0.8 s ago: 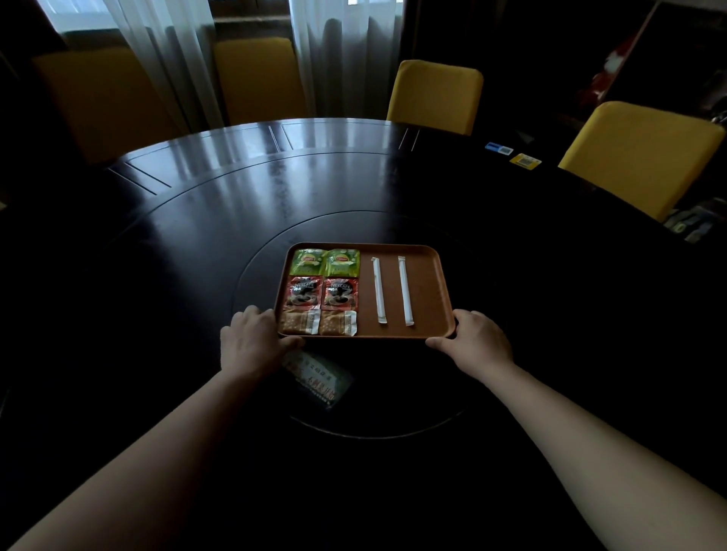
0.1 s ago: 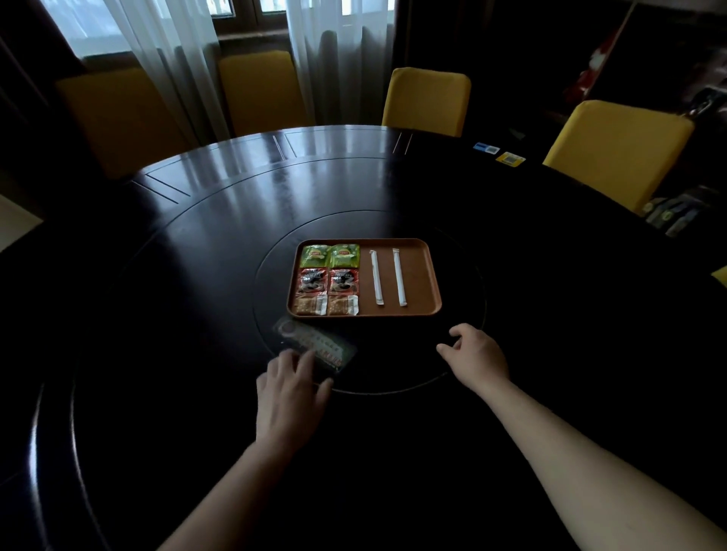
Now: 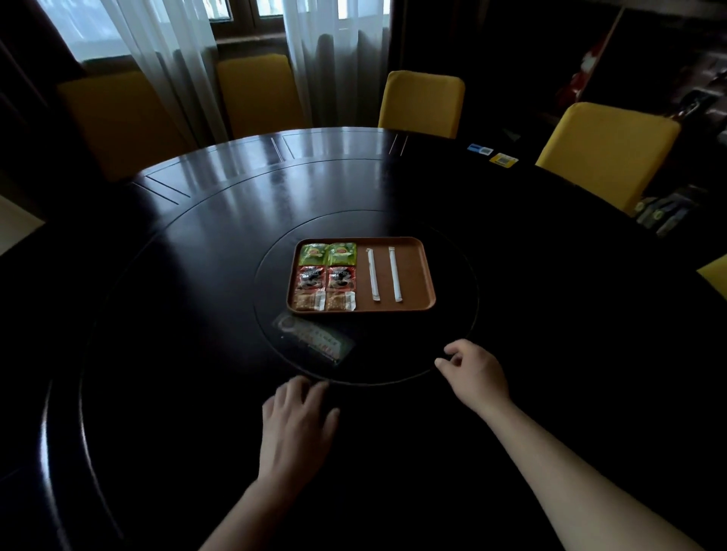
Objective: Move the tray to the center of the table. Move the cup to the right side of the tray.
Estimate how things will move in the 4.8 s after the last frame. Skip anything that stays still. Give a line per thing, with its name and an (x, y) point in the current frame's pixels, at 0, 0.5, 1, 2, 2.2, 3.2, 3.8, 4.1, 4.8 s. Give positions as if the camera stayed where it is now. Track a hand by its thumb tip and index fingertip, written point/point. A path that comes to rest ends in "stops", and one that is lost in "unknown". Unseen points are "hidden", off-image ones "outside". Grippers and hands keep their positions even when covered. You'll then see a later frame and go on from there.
black cup with white interior: hidden outside outside outside outside (563, 490) (577, 497) (574, 495) (531, 398)
left hand: (337, 424)/(328, 397) outside/(392, 545) outside/(398, 508) outside/(397, 509) outside/(398, 510) outside/(398, 511) outside/(400, 512) (414, 473)/(404, 447) (406, 386)/(392, 360)
right hand: (439, 364)/(447, 360) outside outside outside outside (600, 542)/(597, 540) (614, 539)/(599, 546) (593, 534)/(593, 545) (541, 421)/(545, 439)

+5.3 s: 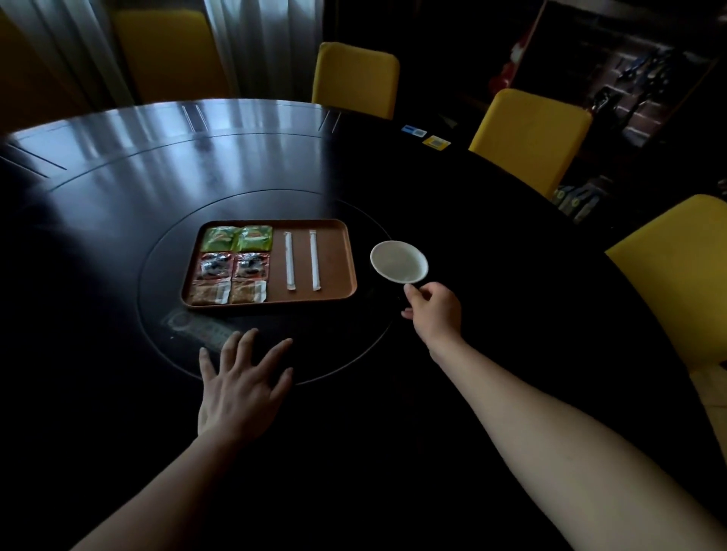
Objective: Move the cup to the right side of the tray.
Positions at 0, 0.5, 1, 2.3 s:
black cup with white interior: (398, 269) (380, 255) stops
right hand: (410, 284)/(413, 301) (384, 267)/(390, 283) (385, 271)/(388, 274) (387, 336)/(390, 333)

